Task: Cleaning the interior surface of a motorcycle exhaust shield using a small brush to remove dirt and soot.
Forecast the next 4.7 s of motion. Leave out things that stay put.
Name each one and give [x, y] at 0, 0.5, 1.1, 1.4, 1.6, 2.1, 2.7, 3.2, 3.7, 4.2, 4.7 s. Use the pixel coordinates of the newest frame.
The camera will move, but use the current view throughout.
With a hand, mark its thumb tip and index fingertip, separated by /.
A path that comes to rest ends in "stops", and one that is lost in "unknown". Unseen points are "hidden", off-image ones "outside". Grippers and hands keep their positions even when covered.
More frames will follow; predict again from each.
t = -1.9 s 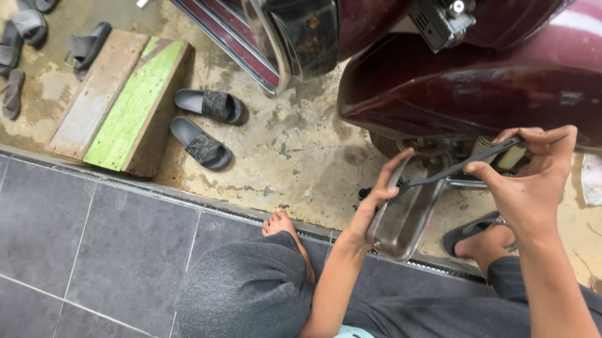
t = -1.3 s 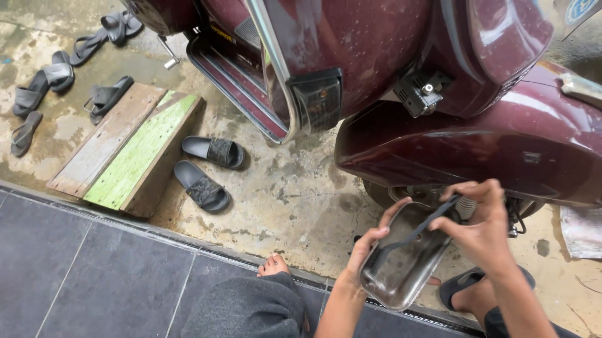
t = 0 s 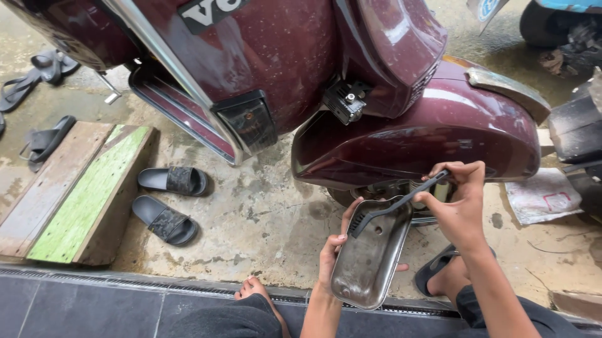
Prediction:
rectangular metal exhaust shield: [371, 253] [370, 246] [377, 248] [372, 245] [373, 246] [379, 252] [378, 246] [370, 232] [382, 246] [383, 242] [372, 253]
small black cleaning brush: [395, 206] [384, 223] [397, 213] [384, 224] [387, 220] [383, 241] [390, 218] [385, 226] [374, 233] [380, 229] [393, 215]
left hand: [348, 236]/[361, 198] [351, 234]/[358, 194] [354, 237]/[361, 196] [350, 235]/[357, 194] [352, 237]/[360, 194] [354, 237]/[369, 196] [359, 232]/[365, 195] [351, 219]/[347, 194] [361, 216]/[370, 193] [350, 229]/[360, 206] [329, 302]/[339, 277]
right hand: [408, 202]/[444, 175] [394, 212]/[430, 180] [409, 209]/[445, 178] [398, 213]/[428, 180] [402, 208]/[435, 177] [396, 227]/[426, 191] [402, 208]/[434, 177] [395, 215]/[421, 180] [382, 213]/[400, 172] [391, 210]/[414, 174] [396, 209]/[422, 178]

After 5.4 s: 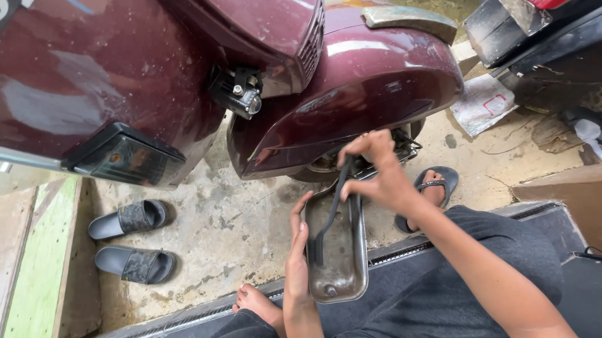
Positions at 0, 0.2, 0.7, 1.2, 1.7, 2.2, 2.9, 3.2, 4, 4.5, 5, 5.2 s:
rectangular metal exhaust shield: [336, 243] [331, 242] [335, 241] [336, 240] [329, 238] [330, 240] [323, 239] [315, 238] [331, 247] [335, 248] [330, 244] [335, 246]
small black cleaning brush: [331, 214] [327, 238] [330, 227] [340, 194] [328, 231] [329, 220] [322, 231] [322, 221] [330, 218] [336, 194] [331, 206] [332, 216]
left hand: [307, 223]/[309, 193] [305, 221]/[307, 191] [304, 222]/[305, 192] [303, 222]/[305, 191] [302, 221]/[303, 188] [300, 221]/[303, 190] [299, 220]/[304, 189] [293, 220]/[302, 188] [309, 222]/[319, 193] [304, 223]/[316, 192] [302, 224]/[318, 191] [307, 223]/[324, 190]
right hand: [336, 200]/[349, 157] [334, 209]/[348, 164] [337, 203]/[353, 159] [346, 185]/[367, 144] [335, 202]/[353, 157] [334, 200]/[350, 156] [328, 206]/[338, 163] [331, 197]/[348, 155] [338, 196]/[351, 152] [341, 184]/[360, 139] [338, 191]/[356, 148] [339, 198]/[353, 152]

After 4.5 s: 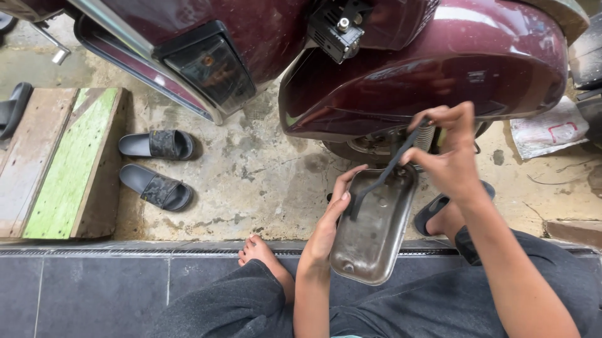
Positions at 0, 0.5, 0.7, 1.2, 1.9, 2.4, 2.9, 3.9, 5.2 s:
rectangular metal exhaust shield: [373, 225] [369, 221] [373, 223] [375, 219] [372, 218] stops
small black cleaning brush: [384, 174] [374, 184] [373, 195] [381, 176] [376, 177] [361, 204] [369, 185] [364, 196] [370, 184]
left hand: [349, 193]/[365, 166] [347, 193]/[367, 165] [352, 193]/[373, 167] [352, 192]/[368, 165] [346, 194]/[358, 165] [342, 191]/[355, 162] stops
right hand: [393, 164]/[427, 122] [386, 171]/[419, 131] [385, 179]/[414, 135] [384, 171]/[415, 127] [375, 174]/[400, 128] [371, 185]/[394, 138] [378, 174]/[400, 134] [373, 179]/[403, 138] [378, 175]/[403, 136]

